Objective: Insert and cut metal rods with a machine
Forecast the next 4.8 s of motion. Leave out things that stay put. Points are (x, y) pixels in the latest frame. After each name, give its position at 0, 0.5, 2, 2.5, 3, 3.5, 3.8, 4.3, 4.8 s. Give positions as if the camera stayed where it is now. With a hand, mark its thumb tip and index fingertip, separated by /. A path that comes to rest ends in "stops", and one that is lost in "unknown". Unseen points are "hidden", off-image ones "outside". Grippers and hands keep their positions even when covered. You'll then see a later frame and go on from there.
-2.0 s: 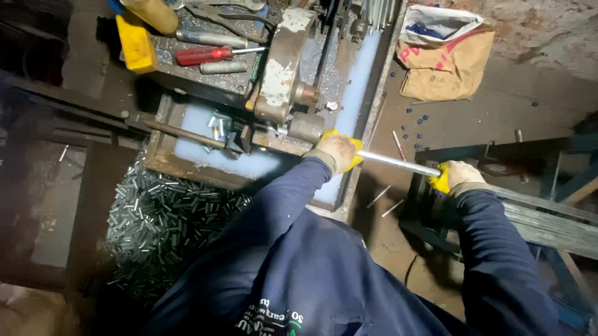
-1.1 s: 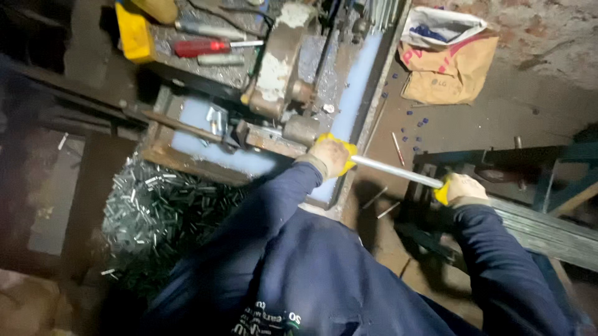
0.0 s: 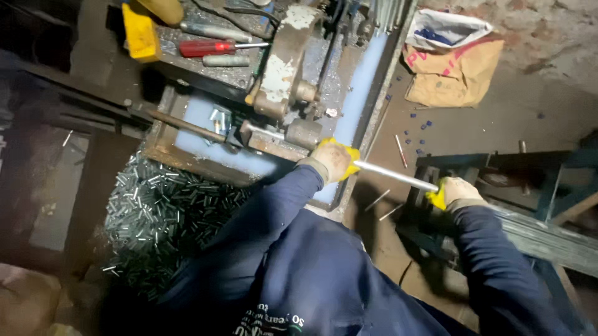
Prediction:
right hand: (431, 190)/(440, 187) (436, 186)/(439, 183) (435, 187)/(445, 180) (430, 190)/(439, 185) (438, 186)/(440, 182) (465, 198)/(473, 188) (438, 194)/(446, 189) (441, 190)/(448, 187) (433, 184)/(452, 175)

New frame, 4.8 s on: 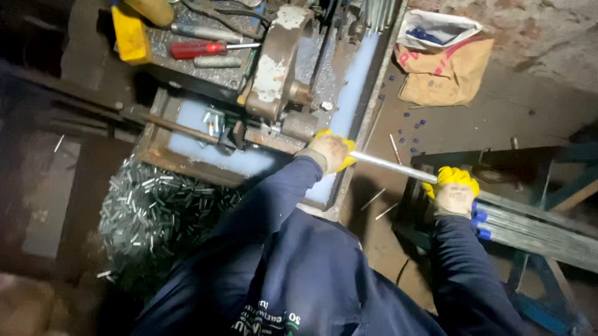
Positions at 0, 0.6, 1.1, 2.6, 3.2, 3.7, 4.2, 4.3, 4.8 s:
long silver metal rod: (405, 170) (407, 170) (412, 173) (404, 174) (406, 168) (413, 178) (409, 173) (408, 172) (409, 167)
right hand: (429, 183)/(448, 174) (436, 185)/(439, 182) (460, 193)/(467, 183) (428, 186)/(443, 181) (434, 185)/(438, 177) (459, 197)/(465, 187) (439, 192)/(451, 189) (441, 191)/(451, 190) (433, 187)/(448, 175)

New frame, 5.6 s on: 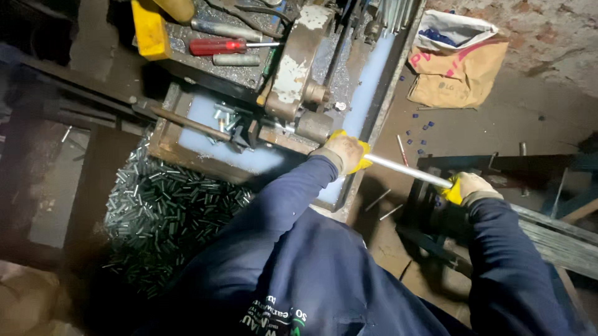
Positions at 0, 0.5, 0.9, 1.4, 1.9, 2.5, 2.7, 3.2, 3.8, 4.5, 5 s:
right hand: (443, 193)/(452, 190) (474, 203)/(482, 192) (448, 200)/(460, 194) (451, 194)/(463, 189) (436, 178)/(452, 186) (449, 194)/(458, 184) (446, 193)/(454, 189) (456, 201)/(466, 193) (455, 198)/(467, 187) (448, 197)/(451, 193) (447, 191)/(459, 188)

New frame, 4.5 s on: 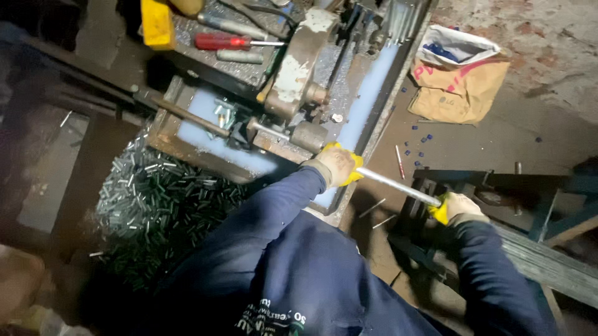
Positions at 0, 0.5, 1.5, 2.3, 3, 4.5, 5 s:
left hand: (362, 175)/(353, 167) (370, 169)/(360, 161) (365, 169)/(357, 164) (367, 168)/(358, 162) (372, 167)/(363, 158) (370, 166)/(360, 161) (367, 172)/(359, 165)
right hand: (439, 209)/(443, 206) (438, 203)/(450, 201) (444, 204)/(446, 202) (430, 200)/(449, 197) (434, 200)/(445, 201) (435, 196)/(446, 192) (435, 209)/(437, 207)

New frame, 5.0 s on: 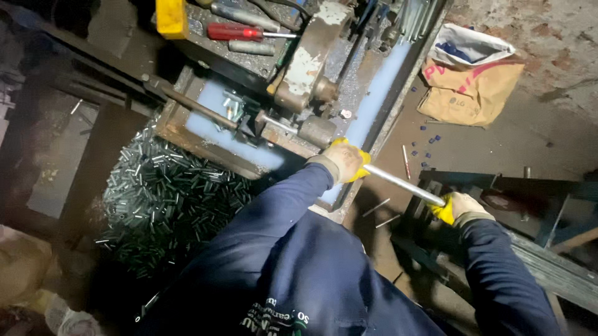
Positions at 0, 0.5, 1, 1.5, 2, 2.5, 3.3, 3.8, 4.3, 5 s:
right hand: (434, 210)/(436, 208) (436, 199)/(446, 198) (454, 215)/(462, 206) (447, 209)/(455, 205) (442, 203)/(457, 194) (445, 210)/(446, 209) (468, 220)/(479, 213) (448, 215)/(459, 212) (457, 213)/(465, 201) (451, 209)/(454, 206)

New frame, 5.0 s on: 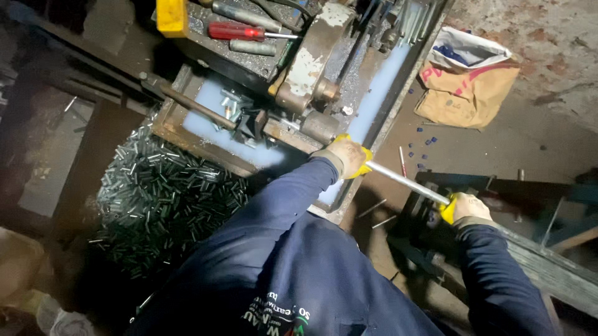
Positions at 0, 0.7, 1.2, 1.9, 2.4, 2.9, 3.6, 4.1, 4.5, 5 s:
right hand: (446, 211)/(450, 208) (462, 221)/(475, 216) (444, 215)/(457, 209) (432, 206)/(453, 199) (439, 208)/(446, 206) (437, 204)/(452, 203) (442, 214)/(458, 210) (449, 213)/(460, 204) (434, 191)/(449, 200) (445, 208)/(449, 205)

